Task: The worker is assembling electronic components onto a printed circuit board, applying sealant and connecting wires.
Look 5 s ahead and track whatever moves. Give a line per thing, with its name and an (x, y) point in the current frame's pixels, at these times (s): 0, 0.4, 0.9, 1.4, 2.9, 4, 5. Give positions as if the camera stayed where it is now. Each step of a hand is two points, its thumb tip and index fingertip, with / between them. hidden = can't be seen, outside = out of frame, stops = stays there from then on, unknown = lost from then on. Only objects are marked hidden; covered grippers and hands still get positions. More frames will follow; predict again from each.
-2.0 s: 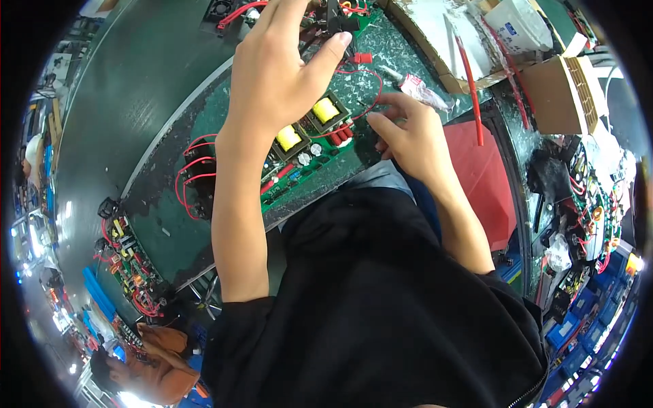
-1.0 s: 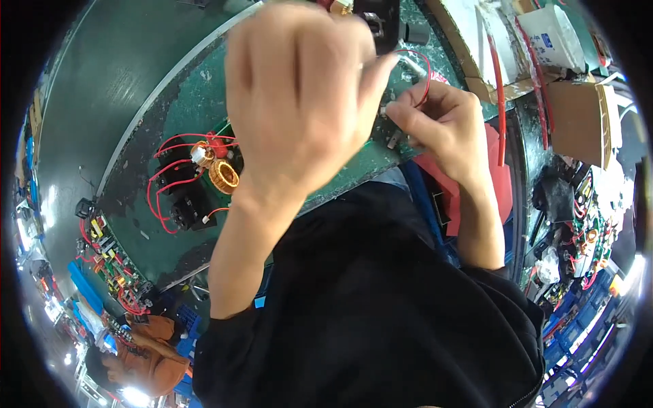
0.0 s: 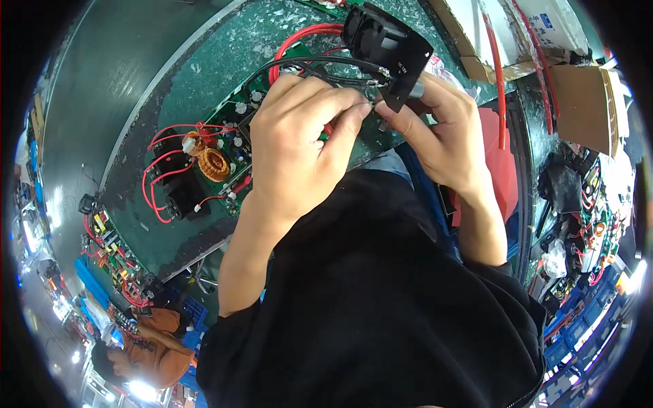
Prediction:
green circuit board with yellow transformers: (240, 141) (299, 148) (269, 138) (248, 146) (298, 143) stops
black fan panel with terminals: (389, 51) (385, 37) (379, 17) (411, 37) outside (373, 33) (361, 44)
white and pink sealant tube: (439, 69) (439, 69) (439, 69) hidden (456, 87) (452, 118) (422, 127)
left hand: (358, 107)/(357, 99) (350, 44)/(322, 40) (330, 109)/(328, 56) (336, 126)/(334, 64) (383, 31)/outside (365, 88)/outside (324, 84)/outside
right hand: (387, 108)/(393, 95) (364, 109)/(376, 99) (362, 111)/(365, 98) (378, 116)/(366, 103) (448, 95)/(465, 79) (438, 113)/(445, 92) (377, 119)/(389, 113)

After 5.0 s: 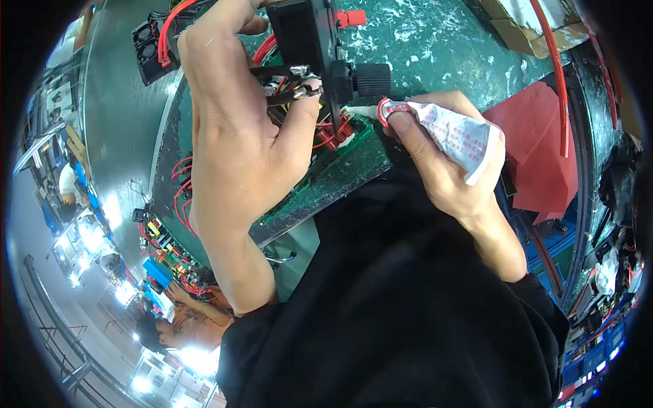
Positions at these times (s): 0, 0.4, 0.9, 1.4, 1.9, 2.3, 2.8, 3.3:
green circuit board with yellow transformers: (311, 158) (311, 158) (311, 158) (311, 158) (271, 135) (277, 110) (276, 114) (288, 107)
black fan panel with terminals: (311, 51) (314, 56) (318, 61) (361, 58) (360, 52) (360, 52) (360, 52) (357, 58)
white and pink sealant tube: (444, 131) (443, 134) (443, 141) (496, 73) (463, 17) stops
left hand: (311, 95)/outside (331, 86)/outside (340, 93)/outside (305, 90)/outside (277, 201)/(262, 202) (282, 179)/(272, 192) (298, 172)/(289, 177) (300, 166)/(289, 175)
right hand: (390, 121)/(406, 110) (397, 119)/(407, 105) (395, 123)/(405, 110) (463, 56)/(516, 37) (479, 113)/(498, 99) (329, 151)/(339, 139) (316, 159)/(341, 144) (331, 149)/(338, 151)

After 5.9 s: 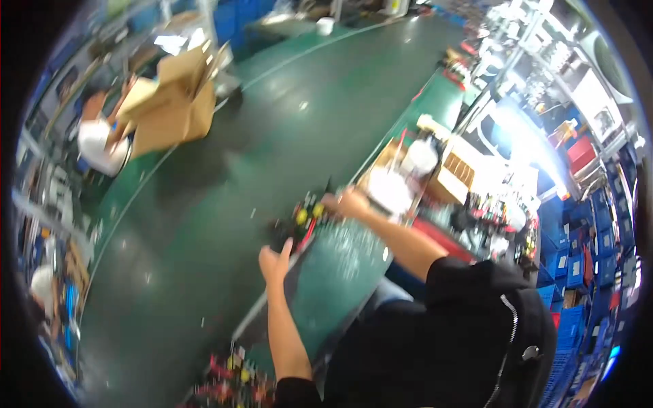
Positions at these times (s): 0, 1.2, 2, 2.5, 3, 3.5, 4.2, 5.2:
green circuit board with yellow transformers and twin fans: (306, 216) (315, 278) (318, 288) (310, 288) stops
left hand: (291, 239)/(275, 246) (348, 293)/(355, 293) (300, 282)/(279, 272) (346, 290)/(308, 287) (310, 293)/(291, 307) stops
right hand: (331, 205)/(336, 194) (310, 282)/(309, 262) (352, 286)/(355, 279) (306, 262)/(303, 262) (303, 265)/(302, 262) (313, 267)/(311, 266) (317, 273)/(314, 267) (325, 279)/(315, 269)

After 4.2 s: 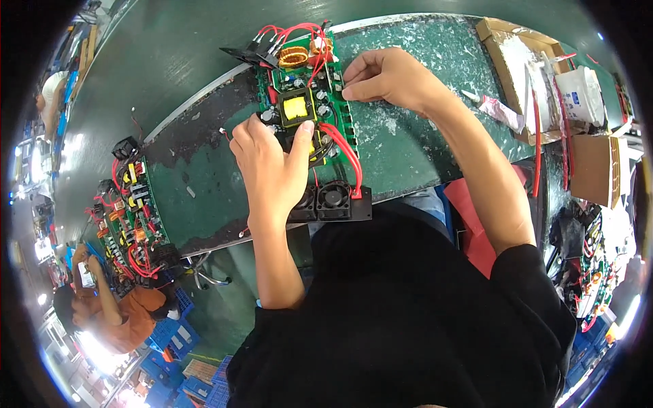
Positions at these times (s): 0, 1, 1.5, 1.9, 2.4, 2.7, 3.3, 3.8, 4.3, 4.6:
right hand: (346, 94)/(351, 85) (351, 114)/(351, 87) (355, 123)/(351, 86) (353, 125)/(349, 81) (353, 135)/(345, 80) (361, 142)/(347, 81) (352, 135)/(345, 79) (348, 124)/(346, 82) (348, 142)/(338, 80) (352, 144)/(349, 79)

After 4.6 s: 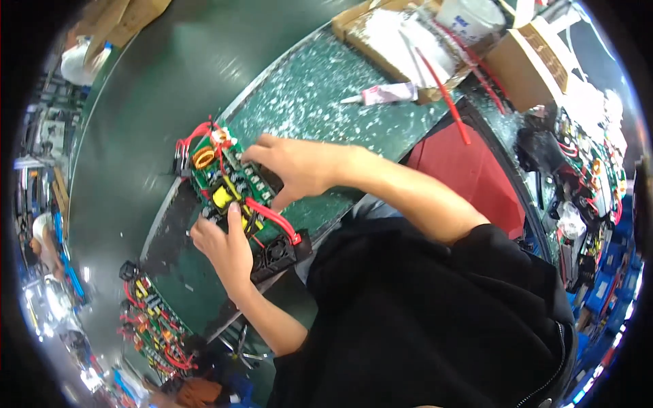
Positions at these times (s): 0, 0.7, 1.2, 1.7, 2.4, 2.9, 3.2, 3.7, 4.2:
green circuit board with yellow transformers and twin fans: (233, 199) (233, 186) (242, 187) (237, 200) stops
red-handled brush: (441, 90) (456, 64) (479, 60) (321, 148) (309, 162) (307, 161) (314, 166) stops
left hand: (236, 206)/(204, 209) (276, 196)/(230, 193) (301, 203)/(227, 204) (295, 216)/(217, 203) (291, 223)/(215, 205) stops
right hand: (281, 204)/(252, 156) (448, 63)/(453, 55) (468, 52)/(469, 51) (346, 147)/(345, 137) (333, 168)/(335, 159) (331, 165)/(331, 157) (338, 171)/(341, 162) (332, 174)/(336, 165) (337, 177)/(340, 168)

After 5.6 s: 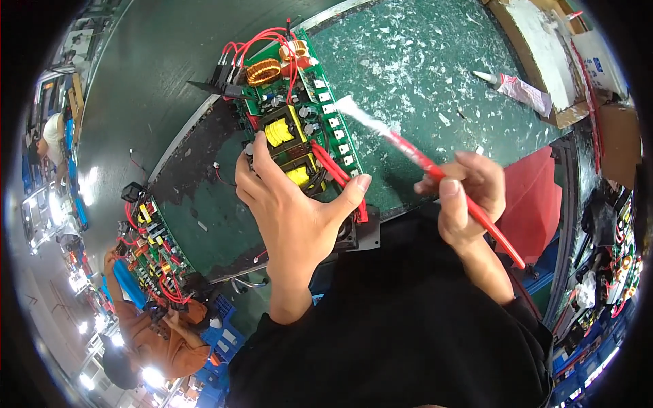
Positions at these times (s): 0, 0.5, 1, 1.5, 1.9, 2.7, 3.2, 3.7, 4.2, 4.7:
red-handled brush: (437, 171) (431, 188) (437, 182) (434, 181) (437, 193) (589, 124) (452, 203) (451, 202) (445, 205) (446, 219)
right hand: (458, 179)/(464, 171) (436, 187)/(432, 180) (448, 179)/(440, 175) (449, 172)/(441, 171) (444, 185)/(438, 181) (584, 101)/(586, 96) (456, 206)/(456, 194) (454, 209)/(454, 193) (445, 207)/(444, 194) (441, 216)/(442, 204)

